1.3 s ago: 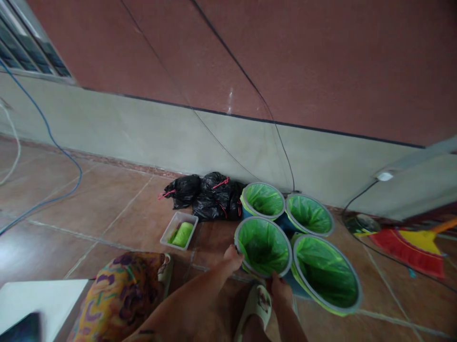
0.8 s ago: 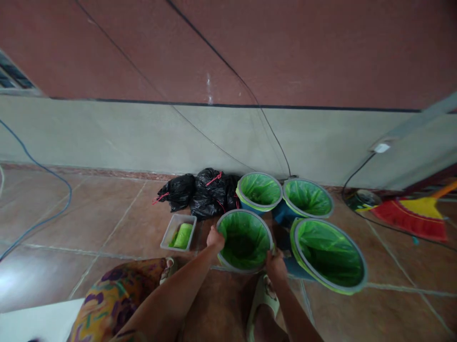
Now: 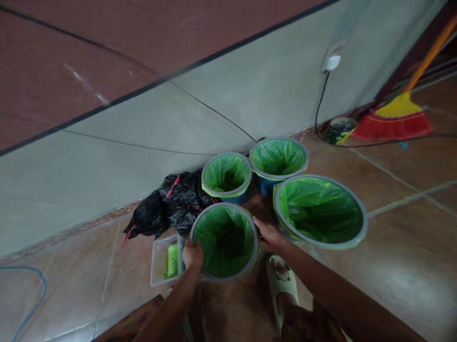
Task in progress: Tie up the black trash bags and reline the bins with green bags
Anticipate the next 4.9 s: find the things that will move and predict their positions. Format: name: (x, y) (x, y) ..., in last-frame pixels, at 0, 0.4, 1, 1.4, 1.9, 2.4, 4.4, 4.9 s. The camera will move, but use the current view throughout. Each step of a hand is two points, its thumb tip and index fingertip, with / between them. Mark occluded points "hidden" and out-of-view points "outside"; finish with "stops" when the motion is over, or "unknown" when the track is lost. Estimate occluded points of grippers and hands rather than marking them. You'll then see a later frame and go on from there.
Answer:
small blue bin with green liner and grey rim: (224, 241) (225, 244) (215, 251) (221, 266) (219, 248) (211, 227) (215, 234) (215, 234)
left hand: (197, 241)/(194, 241) (195, 241)/(194, 243) (190, 245)/(187, 248) (197, 241)/(192, 242) (192, 244)/(190, 248) (211, 257)/(213, 256) (238, 256)/(236, 247) (245, 242)/(242, 242)
right hand: (253, 217)/(251, 224) (254, 209)/(249, 217) (241, 218)/(239, 223) (228, 220)/(229, 220) (242, 212)/(240, 218) (237, 222)/(237, 229) (239, 254)/(236, 257) (244, 241)/(243, 245)

